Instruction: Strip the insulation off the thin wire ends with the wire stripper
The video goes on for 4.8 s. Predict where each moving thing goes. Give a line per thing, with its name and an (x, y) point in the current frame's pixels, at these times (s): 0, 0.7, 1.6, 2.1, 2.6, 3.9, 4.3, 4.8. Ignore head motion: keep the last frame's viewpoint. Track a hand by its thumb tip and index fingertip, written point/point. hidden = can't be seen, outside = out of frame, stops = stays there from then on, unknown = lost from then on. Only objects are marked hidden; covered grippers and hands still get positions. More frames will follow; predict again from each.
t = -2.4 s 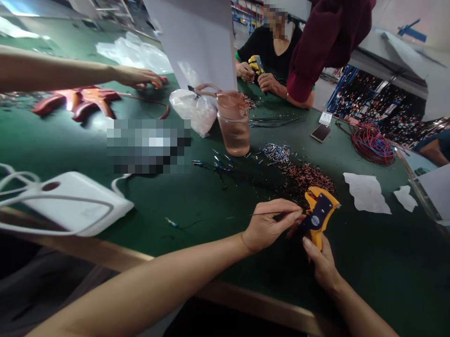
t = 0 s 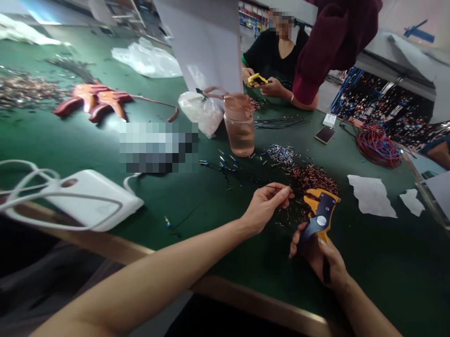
thin black wire with blue ferrule: (229, 190) (234, 189) (228, 189) (241, 206) (244, 217) (235, 196) (236, 195) (237, 188)
left hand: (295, 191)/(291, 195) (298, 195)/(291, 201) (292, 188)/(288, 192) (303, 209)/(302, 213) (306, 220)/(308, 226) (298, 197)/(294, 201) (299, 197)/(294, 202) (296, 192)/(289, 197)
right hand: (319, 241)/(301, 230) (316, 250)/(296, 242) (322, 238)/(305, 228) (306, 241)/(295, 236) (306, 240)/(296, 246) (316, 249)/(295, 238) (313, 247)/(297, 243) (313, 244)/(304, 248)

